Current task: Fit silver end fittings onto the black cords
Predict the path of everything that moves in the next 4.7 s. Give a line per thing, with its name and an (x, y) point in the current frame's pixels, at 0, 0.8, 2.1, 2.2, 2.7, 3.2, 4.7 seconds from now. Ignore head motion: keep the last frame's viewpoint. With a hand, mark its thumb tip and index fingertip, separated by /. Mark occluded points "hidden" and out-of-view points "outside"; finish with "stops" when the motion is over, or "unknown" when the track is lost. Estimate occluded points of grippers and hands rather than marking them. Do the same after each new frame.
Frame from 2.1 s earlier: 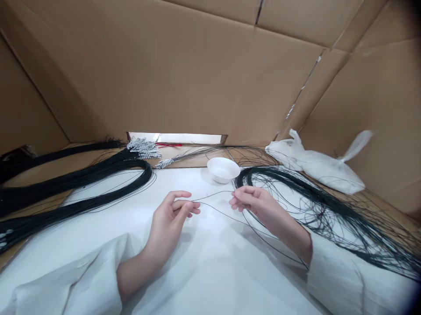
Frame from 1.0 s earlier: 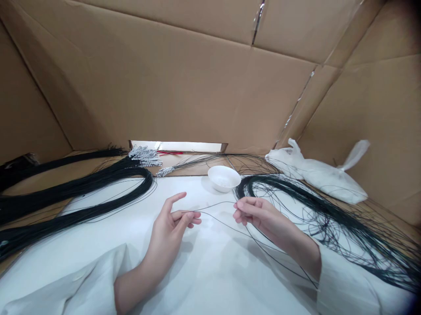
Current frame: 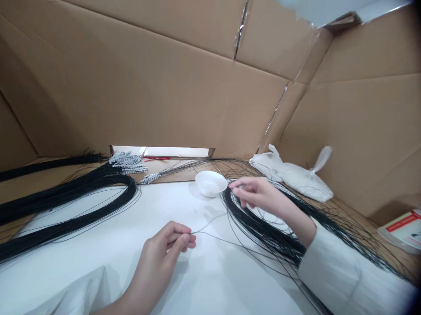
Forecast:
single black cord: (212, 235) (223, 256) (222, 260) (223, 262) (221, 258) (219, 257) (220, 260)
left hand: (188, 232)/(189, 237) (203, 259)/(203, 267) (200, 258)/(204, 268) stops
right hand: (231, 191)/(228, 192) (204, 181)/(205, 179) (213, 178)/(209, 177) (210, 182)/(205, 181) (202, 202)/(196, 206) (200, 206)/(196, 207) (206, 187)/(207, 185)

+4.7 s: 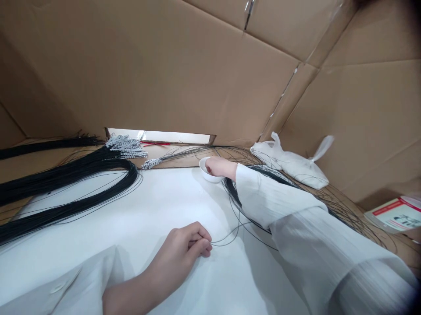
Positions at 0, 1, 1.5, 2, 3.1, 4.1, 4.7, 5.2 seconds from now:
single black cord: (226, 240) (224, 239) (226, 236) (206, 229) (203, 227) (204, 221) (208, 229) (204, 224)
left hand: (206, 240)/(210, 248) (206, 239)/(209, 248) (206, 236)/(210, 243) (205, 226)/(205, 231) (201, 226)/(198, 226) (197, 221)/(197, 225) (203, 225)/(203, 231) (198, 224)/(200, 229)
right hand: (208, 173)/(209, 171) (207, 197)/(206, 202) (208, 198)/(203, 197) (206, 232)/(203, 223) (206, 230)/(203, 233) (209, 227)/(209, 227) stops

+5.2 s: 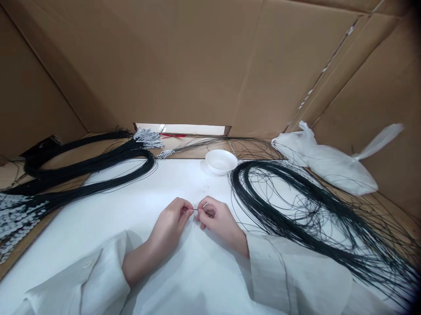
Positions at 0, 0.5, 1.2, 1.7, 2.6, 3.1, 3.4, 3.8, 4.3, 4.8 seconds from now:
single black cord: (196, 210) (196, 213) (201, 209) (211, 193) (208, 197) stops
left hand: (191, 209)/(192, 213) (193, 213)/(194, 216) (198, 208)/(197, 212) (202, 192)/(204, 191) (207, 197)/(206, 197) stops
right hand: (199, 212)/(199, 213) (200, 215)/(199, 217) (202, 209)/(198, 214) (213, 193)/(211, 197) (208, 200)/(209, 203) (209, 202)/(210, 202) (209, 202)/(211, 202) (209, 201)/(212, 201) (206, 196)/(208, 201) (205, 195)/(210, 198)

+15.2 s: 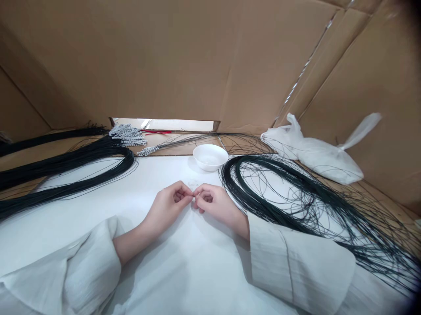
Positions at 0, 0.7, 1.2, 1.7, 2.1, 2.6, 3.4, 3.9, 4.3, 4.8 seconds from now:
single black cord: (194, 197) (195, 195) (196, 194) (194, 195) (200, 182) (196, 180) (196, 180) (200, 178) stops
left hand: (191, 197)/(192, 198) (192, 195)/(193, 194) (192, 195)/(193, 196) (192, 193)/(194, 198) (181, 182)/(187, 178) (186, 183)/(191, 184) (182, 183)/(190, 185) (188, 187)/(193, 188) (192, 191)/(194, 194) (189, 191)/(192, 192)
right hand: (198, 201)/(194, 199) (198, 193)/(193, 198) (195, 193)/(195, 201) (194, 195)/(196, 201) (201, 181)/(204, 186) (195, 179)/(198, 183) (196, 180)/(197, 186) (199, 178)/(201, 184) stops

